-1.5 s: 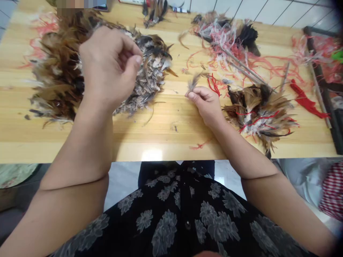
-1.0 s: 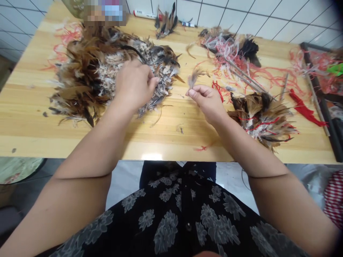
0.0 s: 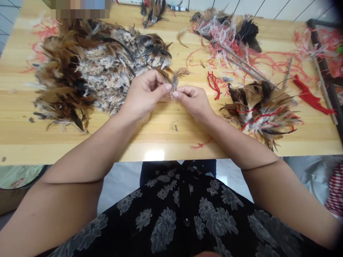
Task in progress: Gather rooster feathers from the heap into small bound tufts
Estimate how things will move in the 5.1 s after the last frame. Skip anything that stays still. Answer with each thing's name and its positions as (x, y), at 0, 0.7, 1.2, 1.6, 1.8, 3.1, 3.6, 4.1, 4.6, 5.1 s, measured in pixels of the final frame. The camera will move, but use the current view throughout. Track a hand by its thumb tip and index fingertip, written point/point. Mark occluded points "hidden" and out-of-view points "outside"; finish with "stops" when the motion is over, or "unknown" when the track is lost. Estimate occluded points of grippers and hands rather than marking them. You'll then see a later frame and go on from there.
small brown feather tuft: (175, 80) (173, 79) (176, 75) (180, 71) (179, 71) (175, 74) (174, 75) (173, 77) (175, 81) (179, 81)
left hand: (177, 81)/(159, 88) (183, 88)/(164, 94) (155, 89)/(151, 89) (144, 108)/(143, 110) (155, 120)/(143, 117) (154, 111)/(142, 105) (156, 100)/(153, 98) (172, 76)/(155, 81) (175, 80)/(161, 80) (180, 87)/(164, 84)
right hand: (163, 93)/(168, 98) (160, 94)/(170, 101) (161, 87)/(173, 96) (165, 84)/(177, 93) (166, 85)/(176, 93) (163, 87)/(172, 97) (163, 87)/(171, 97) (157, 87)/(171, 99) (154, 92)/(170, 100) (155, 86)/(173, 98)

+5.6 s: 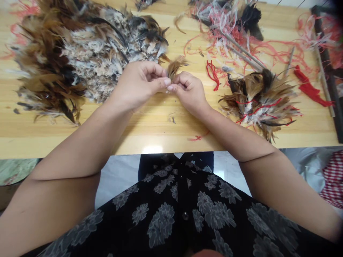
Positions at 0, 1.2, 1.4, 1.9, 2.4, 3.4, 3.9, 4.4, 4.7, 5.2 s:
small brown feather tuft: (175, 69) (176, 64) (183, 57) (175, 62) (172, 61) (157, 49) (149, 40) (158, 48) (161, 52) (178, 55)
left hand: (174, 82)/(159, 82) (176, 77)/(162, 78) (173, 72)/(161, 73) (172, 85)/(162, 80) (167, 89)/(164, 82) (172, 70)/(156, 73) (167, 66)/(154, 69) (174, 68)/(158, 75) (175, 78)/(156, 77) (149, 62)/(144, 59)
right hand: (152, 84)/(173, 90) (153, 71)/(166, 85) (159, 62)/(168, 78) (154, 67)/(169, 84) (154, 73)/(166, 90) (147, 75)/(166, 86) (148, 72)/(167, 87) (148, 71)/(165, 86) (150, 69)/(164, 83) (161, 68)/(170, 83)

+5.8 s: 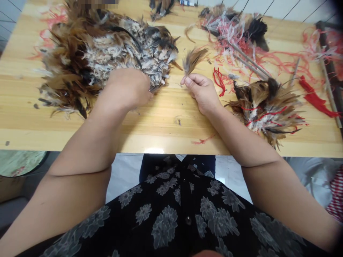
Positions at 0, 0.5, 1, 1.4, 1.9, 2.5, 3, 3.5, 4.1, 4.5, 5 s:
small brown feather tuft: (191, 62) (193, 61) (203, 51) (198, 51) (198, 51) (199, 52) (199, 53) (186, 65) (185, 64) (181, 64) (181, 67)
left hand: (146, 98)/(143, 94) (156, 72)/(154, 69) (167, 69)/(172, 71) (170, 59)/(174, 64) (176, 55)/(161, 55) (176, 88)/(173, 89) (176, 80)/(170, 81) (185, 71)/(167, 77) (189, 75)/(170, 77) (193, 75)/(173, 79) (192, 72)/(170, 77)
right hand: (173, 71)/(181, 85) (173, 68)/(182, 82) (187, 62)/(190, 72) (187, 62)/(192, 72) (187, 62)/(190, 73) (186, 58)/(190, 74) (184, 61)/(186, 76) (173, 74)/(176, 79) (169, 76)/(179, 87) (166, 80)/(175, 90) (168, 80)/(177, 87)

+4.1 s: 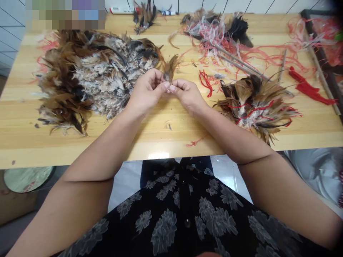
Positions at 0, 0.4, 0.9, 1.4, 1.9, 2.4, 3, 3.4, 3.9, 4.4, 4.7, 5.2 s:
small brown feather tuft: (170, 71) (165, 71) (165, 74) (177, 61) (181, 61) (172, 69) (171, 72) (171, 72) (172, 71) (175, 64) stops
left hand: (175, 80)/(158, 84) (175, 81)/(160, 86) (175, 78)/(158, 84) (166, 87)/(157, 84) (166, 76)/(153, 80) (174, 76)/(156, 81) (176, 78)/(160, 81) (179, 82)/(163, 87) (171, 79)/(159, 83) (147, 69)/(142, 66) (146, 69)/(139, 61) (159, 76)/(147, 77)
right hand: (155, 84)/(167, 92) (153, 88)/(165, 96) (154, 88)/(166, 92) (164, 71)/(175, 84) (167, 67)/(177, 82) (160, 80)/(170, 87) (156, 83)/(170, 92) (159, 84)/(170, 93) (159, 84)/(172, 92) (167, 77)/(172, 84) (165, 77)/(171, 85) (163, 77)/(171, 86)

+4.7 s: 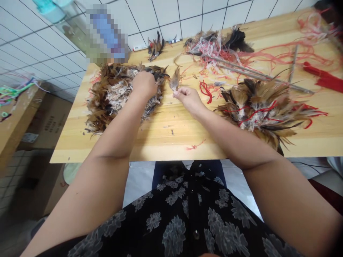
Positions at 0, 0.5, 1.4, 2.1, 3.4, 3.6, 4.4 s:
small brown feather tuft: (175, 80) (176, 81) (173, 88) (172, 90) (164, 92) (164, 92) (175, 84)
left hand: (157, 86)/(150, 82) (165, 91)/(155, 93) (178, 100)/(168, 99) (177, 97)/(165, 99) (176, 98)/(164, 103) (176, 98)/(164, 102) (181, 98)/(171, 103)
right hand: (170, 91)/(175, 97) (168, 91)/(175, 98) (160, 96)/(174, 103) (160, 100)/(176, 105) (159, 106)/(172, 107) (159, 105)/(170, 107) (159, 93)/(176, 97)

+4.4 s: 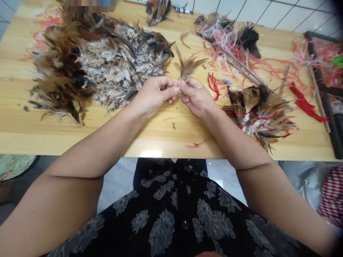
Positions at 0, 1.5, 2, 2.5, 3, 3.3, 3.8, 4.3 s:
small brown feather tuft: (186, 69) (186, 68) (186, 68) (185, 68) (176, 74) (176, 77) (169, 77) (163, 65)
left hand: (189, 88)/(177, 91) (159, 75)/(135, 74) (145, 76)/(141, 77) (173, 71)/(156, 78) (179, 83)/(164, 85) (181, 83)/(165, 84) (180, 85)/(165, 88) (174, 74)/(163, 83)
right hand: (165, 75)/(181, 85) (165, 75)/(182, 85) (168, 75)/(181, 87) (167, 73)/(178, 87) (161, 83)/(173, 92) (158, 87)/(174, 95) (157, 90)/(170, 95) (159, 90)/(170, 93)

